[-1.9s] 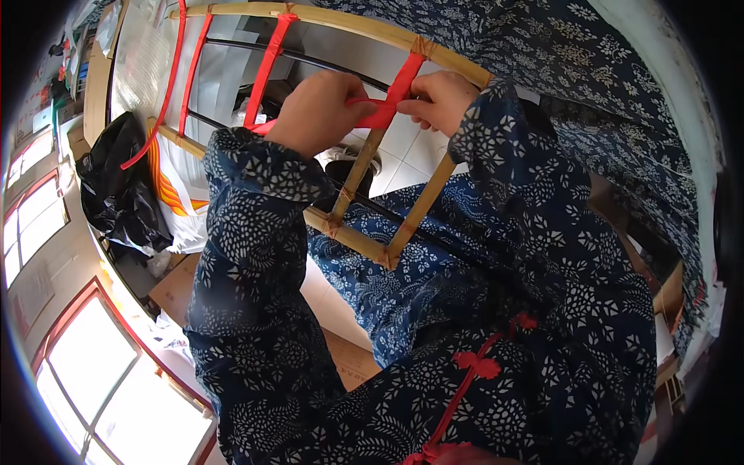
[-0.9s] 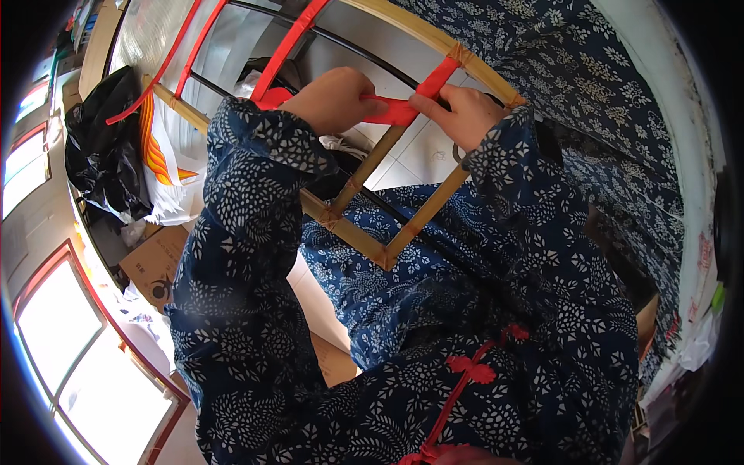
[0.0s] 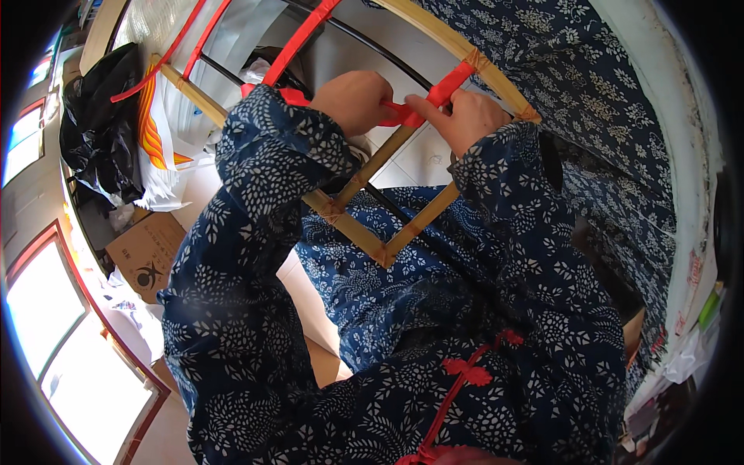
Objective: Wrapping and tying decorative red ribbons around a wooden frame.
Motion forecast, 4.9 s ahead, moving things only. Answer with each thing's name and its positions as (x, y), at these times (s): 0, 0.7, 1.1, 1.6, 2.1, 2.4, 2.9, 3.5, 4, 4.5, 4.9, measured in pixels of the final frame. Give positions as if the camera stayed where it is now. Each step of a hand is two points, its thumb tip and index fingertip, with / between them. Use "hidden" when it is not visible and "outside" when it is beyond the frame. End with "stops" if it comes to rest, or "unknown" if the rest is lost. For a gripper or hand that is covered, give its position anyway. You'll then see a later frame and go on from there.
bamboo frame with black rods: (337, 91) (339, 91) (341, 90) (330, 93) (321, 95) (319, 92) (327, 84) (328, 86) (318, 86) (285, 106) (260, 241)
red ribbon strip: (400, 114) (402, 119) (392, 121) (367, 109) (337, 113) (327, 106) (369, 82) (334, 94) (349, 96) (440, 194) (469, 273)
left hand: (389, 111)/(380, 106) (396, 113)/(378, 110) (386, 111)/(377, 110) (313, 116)/(330, 92) (279, 150)/(275, 127) (243, 121)/(233, 105) (322, 93)/(326, 70) (243, 99)/(243, 70) (298, 111)/(299, 90) (440, 175)/(341, 52) (309, 227)/(263, 133)
right hand: (411, 107)/(447, 115) (419, 105)/(452, 121) (407, 119)/(449, 122) (434, 96)/(455, 109) (567, 142)/(557, 123) (546, 132)/(510, 136) (533, 140)/(505, 146) (511, 172)/(496, 188) (514, 179)/(504, 199) (564, 312)/(540, 314) (487, 368)/(502, 335)

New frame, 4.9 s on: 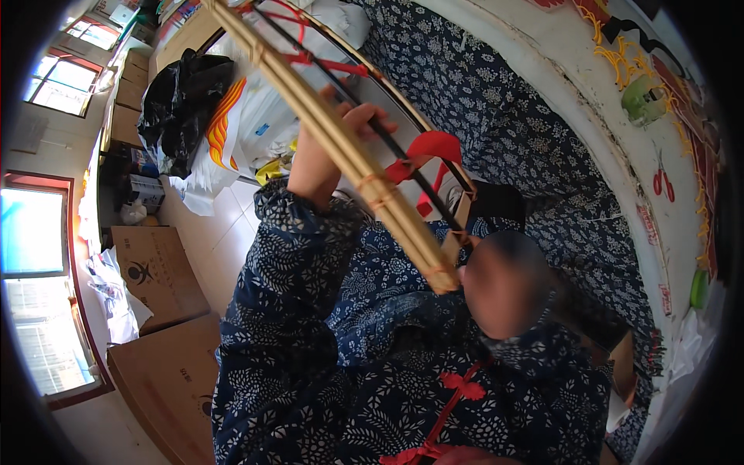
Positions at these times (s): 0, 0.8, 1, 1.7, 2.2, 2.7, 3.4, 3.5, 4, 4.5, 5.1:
bamboo frame with black rods: (355, 110) (351, 151) (353, 153) (359, 153) (365, 156) (364, 158) (359, 152) stops
red ribbon strip: (432, 146) (404, 185) (409, 193) (420, 185) (432, 205) (424, 207) (435, 211) (434, 210) (437, 215) (439, 217) (446, 193)
left hand: (372, 115)/(361, 91) (346, 188)/(355, 172) (343, 189)/(360, 181) (354, 206)/(358, 222) stops
right hand: (464, 269)/(470, 238) (403, 168)/(411, 155) (407, 181)/(425, 178) (407, 172)/(420, 191) (437, 202)/(442, 220) (431, 208)/(445, 208) (421, 201)/(429, 206) (422, 196)/(430, 204) (423, 201)/(430, 208) (426, 213)/(438, 211) (403, 235)/(399, 199)

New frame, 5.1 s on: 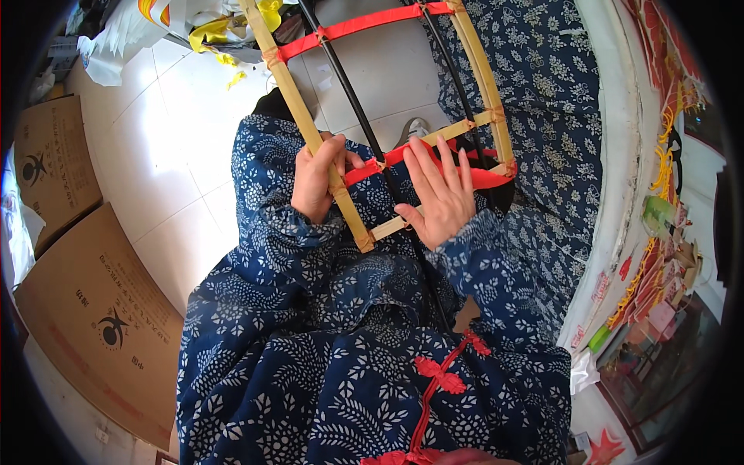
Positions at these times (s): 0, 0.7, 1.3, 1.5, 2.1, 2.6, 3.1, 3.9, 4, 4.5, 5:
bamboo frame with black rods: (374, 58) (371, 61) (370, 55) (374, 54) (384, 57) (380, 63) (407, 39) (513, 24) (450, 13) (394, 21) (400, 26)
red ribbon strip: (479, 178) (467, 173) (452, 169) (447, 165) (451, 168) (446, 159) (399, 102) (451, 52) (399, 33) (366, 43) (434, 85)
left hand: (339, 136)/(336, 157) (339, 138)/(337, 158) (354, 161)/(365, 154) (416, 180)/(416, 157) (417, 161)/(420, 149) (410, 141)/(407, 138) (357, 56)/(358, 53) outside outside outside (442, 83)/(442, 56)
right hand: (399, 200)/(410, 150) (413, 196)/(422, 154) (419, 195)/(427, 168) (417, 188)/(429, 168) (401, 230)/(417, 195) (400, 219)/(404, 182) (441, 236)/(463, 197) (574, 255)/(559, 185) (551, 206)/(523, 147) (482, 143)/(454, 140) (480, 155)/(465, 149)

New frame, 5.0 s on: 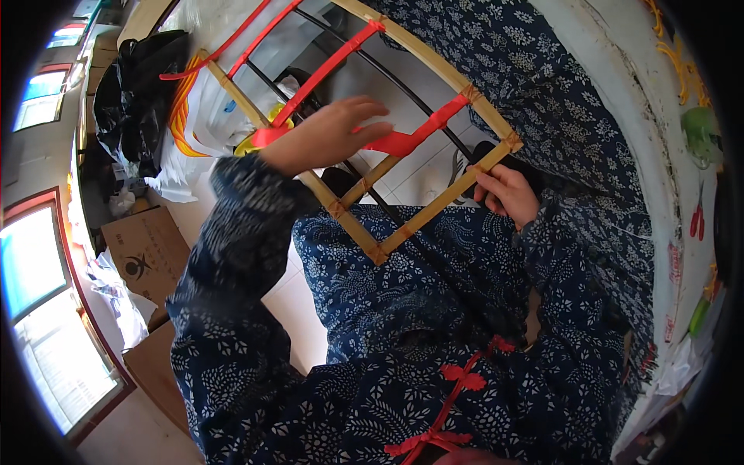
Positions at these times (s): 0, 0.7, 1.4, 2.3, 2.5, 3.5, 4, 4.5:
bamboo frame with black rods: (351, 99) (345, 100) (345, 107) (346, 109) (345, 108) (338, 107) stops
red ribbon strip: (384, 142) (391, 157) (377, 143) (391, 140) (385, 139) (291, 126) (364, 125) (396, 148)
left hand: (385, 139)/(381, 111) (402, 175)/(382, 162) (367, 144)/(354, 136) (405, 155)/(387, 122) (391, 156)/(381, 114) (205, 86)/(222, 105) (364, 98)/(352, 89) (298, 81)/(293, 107)
right hand: (479, 174)/(469, 173) (471, 177)/(465, 179) (471, 176)/(465, 178) (470, 177)/(462, 171) (471, 177)/(463, 171) (468, 174)/(460, 169) (471, 175)/(466, 177) (475, 167)/(482, 187)

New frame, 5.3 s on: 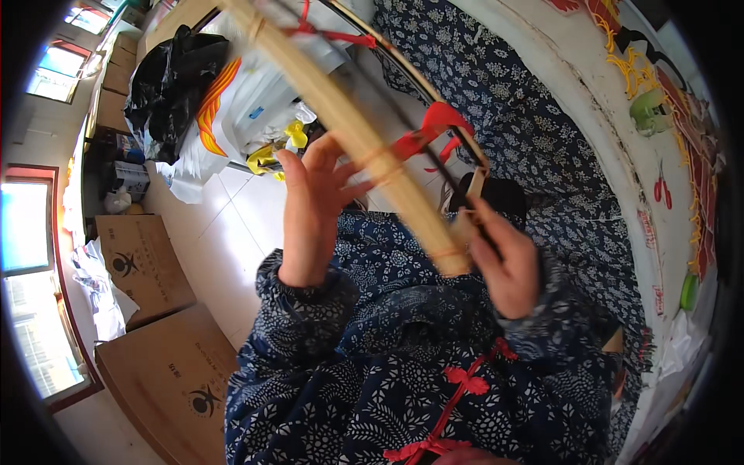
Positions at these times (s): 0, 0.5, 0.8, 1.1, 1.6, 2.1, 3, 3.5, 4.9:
bamboo frame with black rods: (355, 105) (335, 143) (331, 142) (333, 141) (334, 136) (340, 135) (340, 138) (342, 140) (348, 143)
red ribbon strip: (442, 119) (410, 147) (395, 156) (399, 163) (397, 165) (423, 168) (419, 180) (419, 174) (413, 174)
left hand: (319, 152)/(360, 149) (323, 211)/(332, 199) (336, 211)/(347, 200) (335, 210)/(328, 204) (389, 191)/(375, 168) (390, 190)/(381, 175) (387, 158)/(392, 157) (394, 164)/(402, 177) (407, 172)/(402, 182)
right hand: (474, 237)/(479, 193) (411, 254)/(401, 229) (401, 148)/(407, 132) (404, 154)/(418, 146) (391, 147)/(410, 144) (431, 156)/(452, 164) (404, 172)/(419, 185) (409, 166)/(424, 180) (428, 175)/(437, 174)

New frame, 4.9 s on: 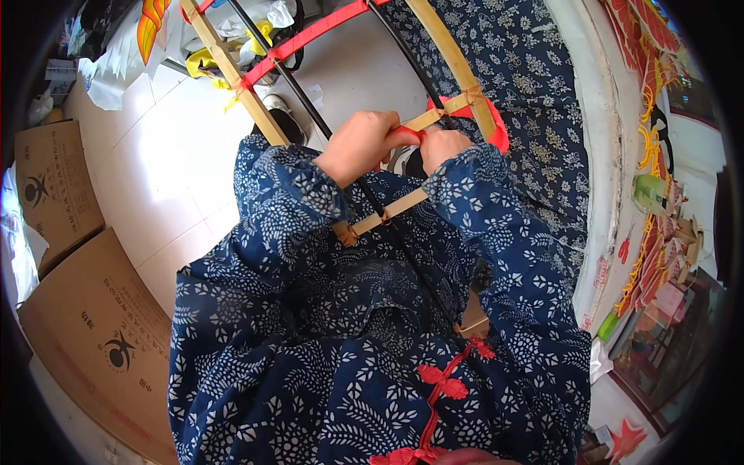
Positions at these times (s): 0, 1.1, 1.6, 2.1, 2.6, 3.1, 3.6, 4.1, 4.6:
red ribbon strip: (409, 136) (450, 151) (431, 162) (439, 167) (415, 176) (385, 145) (387, 148) (385, 148) (381, 148)
left hand: (410, 134)/(395, 141) (321, 192)/(325, 173) (291, 181)/(301, 167) (396, 164)/(419, 156) (410, 187)/(418, 179) (336, 170)/(345, 168) (346, 206)/(331, 166) (366, 213)/(349, 169) (353, 217)/(346, 182)
right hand: (424, 142)/(433, 144) (502, 136)/(496, 111) (431, 184)/(430, 176) (401, 189)/(395, 168) (415, 212)/(419, 179) (388, 239)/(391, 227) (387, 229)/(385, 225) stops

